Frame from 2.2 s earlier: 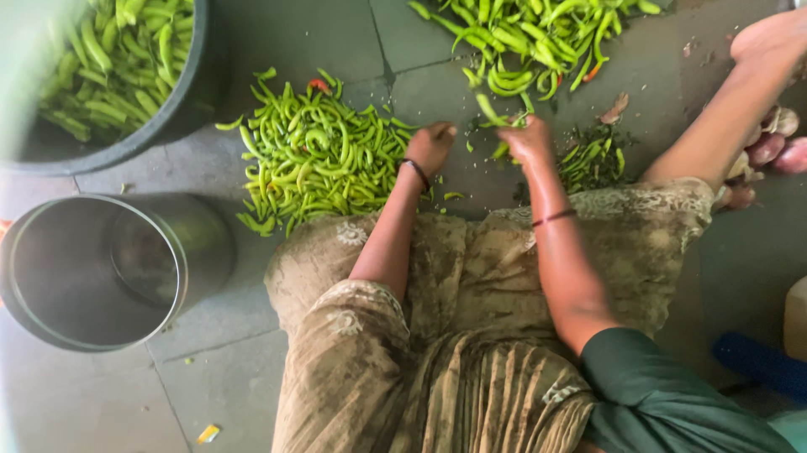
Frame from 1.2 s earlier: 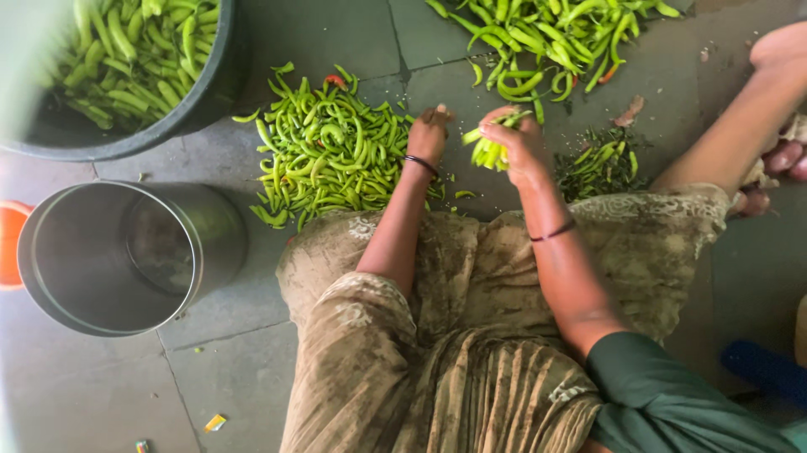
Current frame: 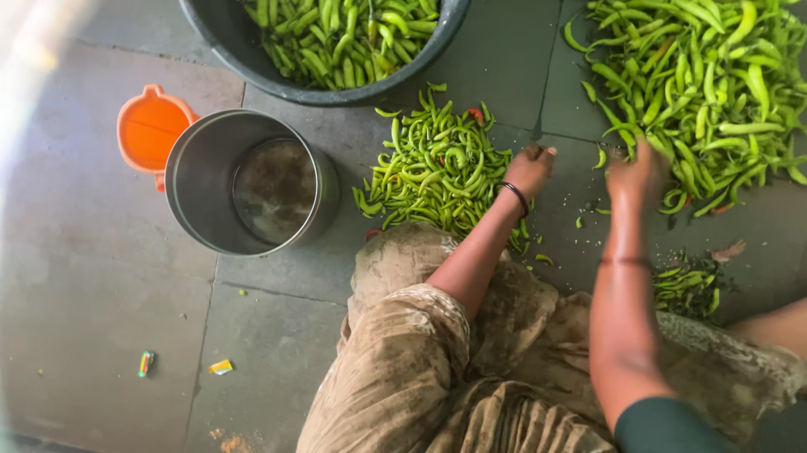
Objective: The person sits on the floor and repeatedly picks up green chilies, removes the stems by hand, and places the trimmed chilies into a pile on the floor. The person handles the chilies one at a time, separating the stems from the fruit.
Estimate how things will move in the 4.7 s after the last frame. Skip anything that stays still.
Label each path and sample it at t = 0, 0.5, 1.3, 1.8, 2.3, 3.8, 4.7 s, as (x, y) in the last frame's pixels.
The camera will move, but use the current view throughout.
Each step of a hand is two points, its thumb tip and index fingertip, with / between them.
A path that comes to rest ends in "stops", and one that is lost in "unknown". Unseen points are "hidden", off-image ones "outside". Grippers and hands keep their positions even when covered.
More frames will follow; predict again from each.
light green chili: hidden (628, 188) (599, 210) (635, 226) (583, 189) hidden hidden
left hand: (551, 151)/(546, 162) (589, 192)/(579, 186) (605, 213)/(595, 216) (625, 224)/(605, 236) (575, 204)/(576, 206) (507, 167)/(497, 149) (541, 174)/(530, 183)
right hand: (617, 152)/(634, 133) (596, 194)/(616, 189) (619, 204)/(622, 202) (665, 212)/(667, 213) (685, 246)/(701, 235) (596, 192)/(601, 173) (588, 207)/(593, 212)

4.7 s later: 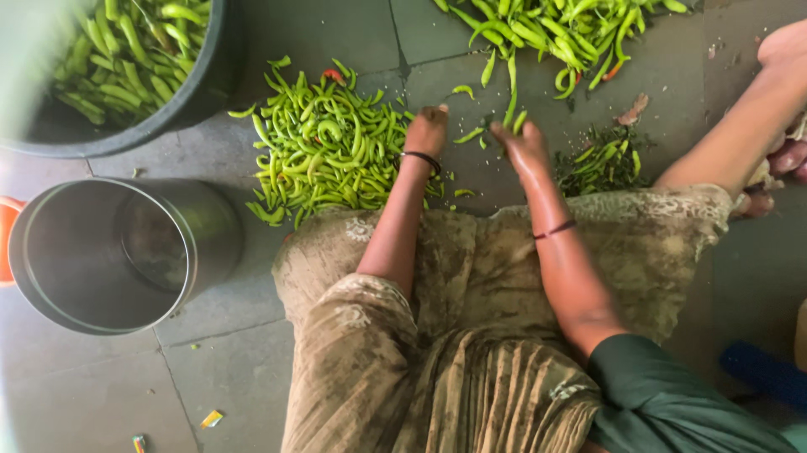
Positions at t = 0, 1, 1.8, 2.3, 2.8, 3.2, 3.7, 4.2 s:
small bunch of green chilies: (518, 122) (523, 131) (513, 112) (497, 137) (480, 45) hidden hidden hidden
left hand: (443, 107)/(439, 119) (485, 143)/(485, 149) (448, 114)/(452, 105) (466, 130)/(464, 137) (411, 77)/(405, 89) (505, 158)/(499, 159) (508, 232)/(503, 227) (484, 229)/(479, 220)
right hand: (491, 125)/(499, 127) (500, 123)/(510, 119) (494, 109)/(499, 98) (474, 142)/(478, 140) (472, 55)/(475, 42) (441, 37)/(445, 32) (457, 77)/(456, 68) (455, 127)/(456, 114)

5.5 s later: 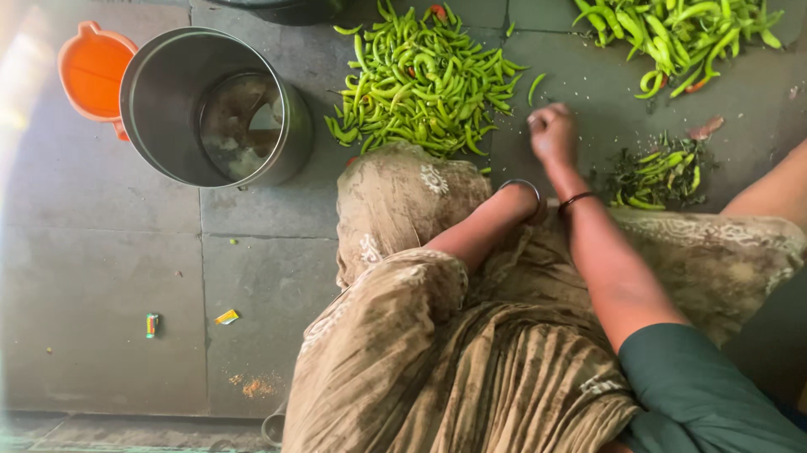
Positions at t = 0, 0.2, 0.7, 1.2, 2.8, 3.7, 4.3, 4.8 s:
bunch of green chilies: hidden hidden hidden hidden hidden hidden (605, 75) (597, 116)
left hand: (553, 201)/(547, 201) (537, 185)/(531, 187) (402, 92)/(394, 92) (555, 151)/(560, 123) (469, 22)/(474, 19) (541, 78)/(533, 65) (578, 94)/(575, 85) (565, 129)/(557, 133)
right hand: (534, 117)/(535, 119) (528, 170)/(533, 168) (659, 180)/(661, 179) (683, 168)/(683, 168) outside (670, 133)/(666, 125) (633, 112)/(635, 98) (594, 115)/(611, 100)

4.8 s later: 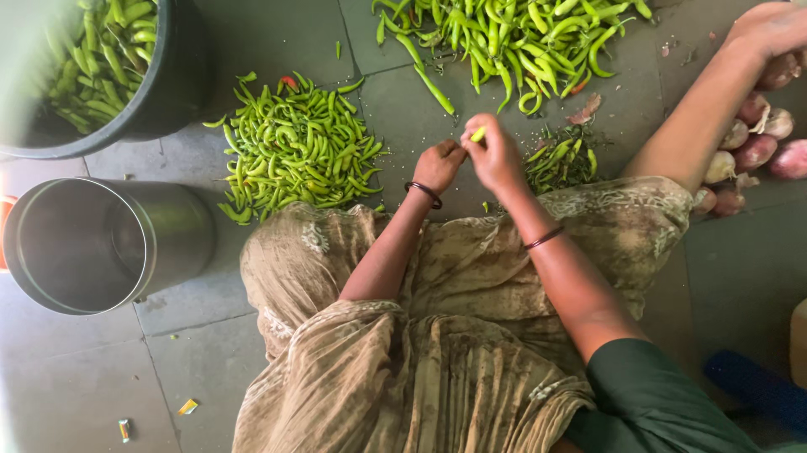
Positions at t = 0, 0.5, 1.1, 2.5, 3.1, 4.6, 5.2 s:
bunch of green chilies: (478, 133) (501, 148) (475, 144) (554, 135) (491, 140) (524, 135) (536, 124)
left hand: (461, 149)/(458, 153) (438, 107)/(439, 87) (459, 144)/(459, 156) (416, 60)/(398, 64) (464, 152)/(465, 149) (429, 56)/(423, 48) (415, 66)/(413, 65)
right hand: (466, 138)/(474, 122) (497, 134)/(500, 136) (464, 139)/(472, 136) (553, 105)/(558, 109) (480, 125)/(489, 111) (515, 117)/(525, 115) (532, 105)/(543, 102)

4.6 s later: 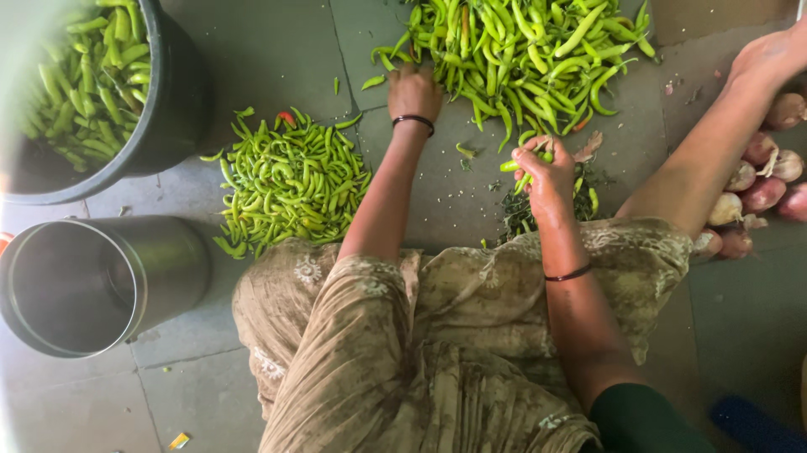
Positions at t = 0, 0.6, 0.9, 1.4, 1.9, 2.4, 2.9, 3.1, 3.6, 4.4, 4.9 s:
bunch of green chilies: (526, 169) (538, 157) (545, 157) (564, 145) (593, 142) (683, 137) (689, 133) (670, 146) (497, 79) (523, 134) (479, 156)
curved green chili: hidden hidden hidden (482, 99) (501, 167) hidden hidden hidden hidden hidden hidden
left hand: (432, 84)/(426, 77) (418, 95)/(416, 93) (434, 86)/(430, 76) (402, 40)/(400, 32) (466, 138)/(469, 125) (561, 161)/(566, 142) (620, 173)/(625, 159) (585, 154)/(591, 139) (400, 181)/(401, 176) (406, 138)/(410, 141) (432, 149)/(436, 140)
right hand: (517, 151)/(527, 148) (534, 138)/(546, 135) (545, 138)/(556, 134) (564, 125)/(577, 123) (597, 119)/(611, 119) (702, 111)/(705, 115) (712, 108)/(716, 112) (689, 118)/(692, 117) (485, 82)/(486, 64) (507, 140)/(504, 122) (467, 148)/(471, 134)

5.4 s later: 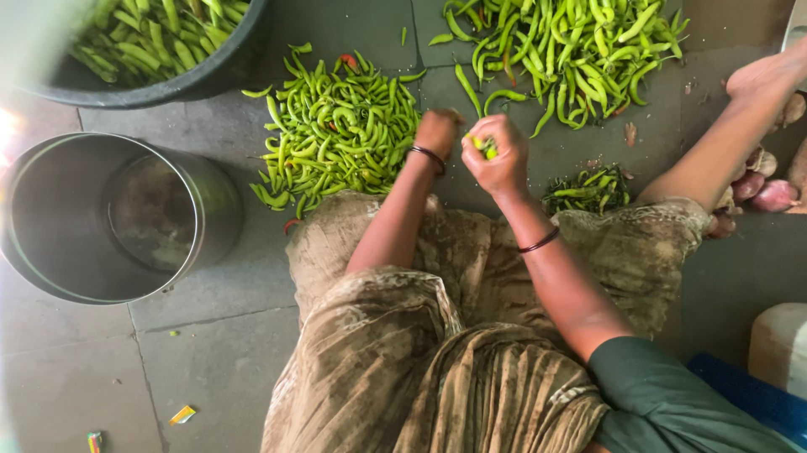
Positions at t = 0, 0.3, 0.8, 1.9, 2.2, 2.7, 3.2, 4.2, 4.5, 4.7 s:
bunch of green chilies: (484, 147) (498, 130) (485, 96) (519, 136) (508, 129) (467, 116) hidden hidden hidden hidden
left hand: (464, 117)/(466, 118) (459, 94)/(464, 104) (453, 99)/(458, 99) (483, 121)/(476, 121) (483, 113)/(479, 121) (440, 66)/(450, 54) (341, 56)/(342, 50) (377, 64)/(379, 59) (422, 87)/(426, 88) (426, 92)/(430, 84)
right hand: (475, 129)/(488, 126) (495, 101)/(496, 98) (476, 81)/(482, 68) (514, 105)/(515, 87) (495, 111)/(504, 103) (461, 83)/(464, 67) outside (470, 97)/(477, 84) (482, 28)/(484, 16) (466, 73)/(464, 69)

